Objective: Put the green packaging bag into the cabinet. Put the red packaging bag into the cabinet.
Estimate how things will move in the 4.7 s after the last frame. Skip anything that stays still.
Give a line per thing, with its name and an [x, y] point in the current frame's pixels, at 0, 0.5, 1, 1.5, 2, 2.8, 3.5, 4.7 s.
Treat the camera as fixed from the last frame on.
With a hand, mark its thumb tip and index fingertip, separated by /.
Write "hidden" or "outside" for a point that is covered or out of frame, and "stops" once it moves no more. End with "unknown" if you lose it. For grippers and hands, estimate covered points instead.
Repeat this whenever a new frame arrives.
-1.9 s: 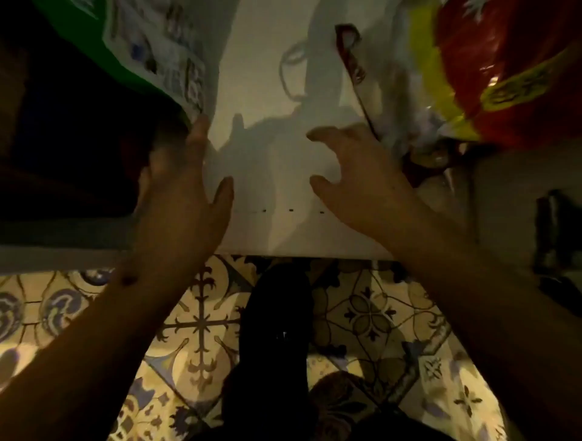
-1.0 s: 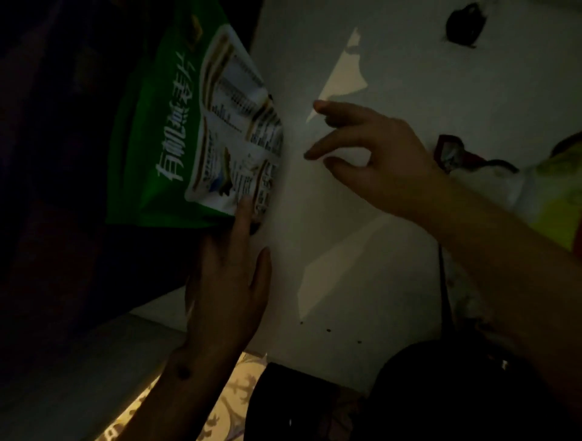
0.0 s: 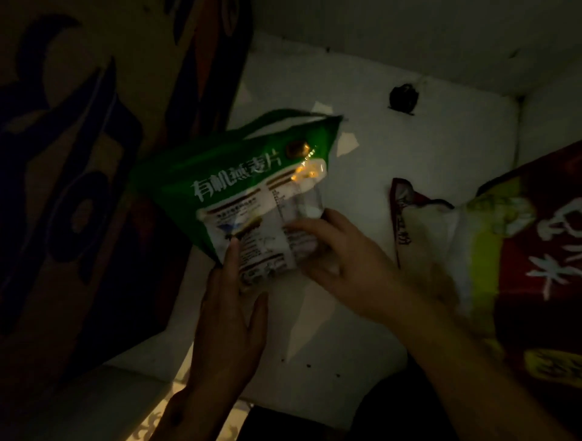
green oatmeal bag: [255, 195] [314, 140] [336, 1] outside outside [360, 90] stops
red soy milk powder bag: [518, 264] [518, 264] [518, 264] [518, 264] [518, 264] [530, 284] [429, 172] [459, 43]
left hand: [266, 288]/[234, 239] [273, 219]/[281, 147] [275, 93]/[290, 18] [310, 43]/[278, 18] [326, 104]/[319, 31] [488, 289]/[528, 194] [446, 260]/[408, 168] [450, 112]/[443, 9]
right hand: [303, 264]/[288, 223] [334, 218]/[333, 163] [342, 105]/[346, 45] [332, 94]/[331, 34] [351, 110]/[381, 37] [538, 432]/[551, 340] [462, 263]/[535, 205] [495, 118]/outside

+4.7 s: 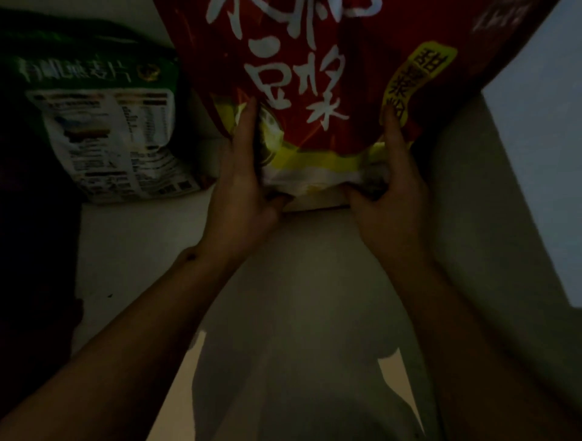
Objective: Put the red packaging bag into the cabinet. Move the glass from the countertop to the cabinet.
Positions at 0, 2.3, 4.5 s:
red soy milk powder bag: [314, 82] hidden [323, 158]

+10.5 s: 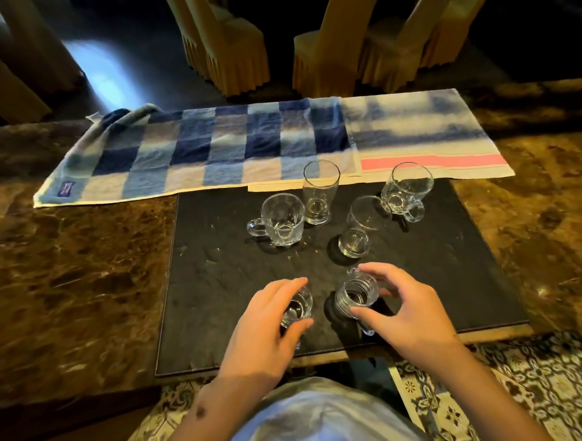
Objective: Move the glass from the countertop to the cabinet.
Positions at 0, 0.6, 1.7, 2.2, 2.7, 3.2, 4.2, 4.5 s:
glass mug with handle: [283, 219] [283, 219] [290, 218] [259, 195] [252, 192] stops
tall clear glass: [319, 192] [319, 192] [319, 192] [319, 192] [319, 192] [319, 193] [284, 245] [290, 245]
tall clear glass: [363, 226] [363, 226] [363, 226] [363, 226] [363, 226] [362, 227] [348, 239] [344, 242]
left hand: [308, 318]/[307, 277] [308, 320]/[305, 279] [310, 233]/[300, 164] [272, 215]/[262, 155] [334, 201]/[332, 139] [329, 202]/[315, 156] [297, 261]/[280, 209] [301, 263]/[285, 212]
right hand: [350, 313]/[355, 270] [350, 313]/[346, 272] [362, 234]/[386, 192] [355, 234]/[373, 191] [356, 235]/[373, 193] [354, 236]/[374, 194] [341, 255]/[352, 206] [338, 260]/[343, 210]

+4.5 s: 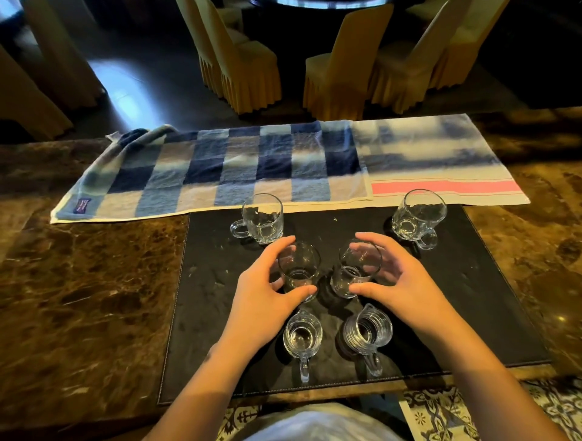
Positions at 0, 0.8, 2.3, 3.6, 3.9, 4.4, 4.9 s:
glass mug with handle: [264, 217] [264, 217] [264, 223] [296, 216] stops
glass mug with handle: [419, 215] [419, 215] [419, 215] [345, 209] stops
left hand: [311, 291]/[296, 238] [311, 293]/[279, 216] [280, 237]/[283, 193] [305, 227]/[306, 186] [307, 230]/[303, 182] [297, 354]/[263, 292] [315, 356]/[314, 308]
right hand: [349, 289]/[354, 237] [357, 290]/[368, 211] [410, 225]/[418, 182] [337, 222]/[331, 181] [335, 223]/[332, 179] [403, 323]/[421, 288] [355, 359]/[373, 297]

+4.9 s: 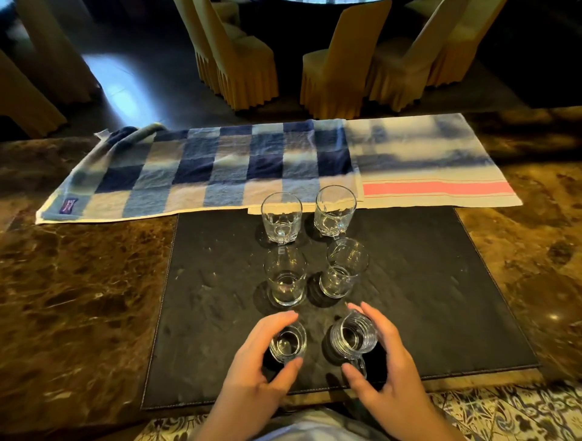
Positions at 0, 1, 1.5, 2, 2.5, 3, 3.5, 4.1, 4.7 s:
small glass pitcher: [287, 342] [282, 369] outside outside outside outside [281, 440] [256, 437] [265, 386]
small glass pitcher: [353, 335] [350, 364] outside outside outside outside [315, 440] [312, 424] [304, 386]
left hand: [300, 362]/[299, 314] [302, 403]/[280, 344] outside outside outside outside outside outside/[252, 431] [271, 397]/[266, 380]
right hand: [340, 365]/[359, 302] [339, 389]/[350, 337] outside outside outside outside outside/[314, 429] [306, 433]/[311, 415] [300, 389]/[302, 375]

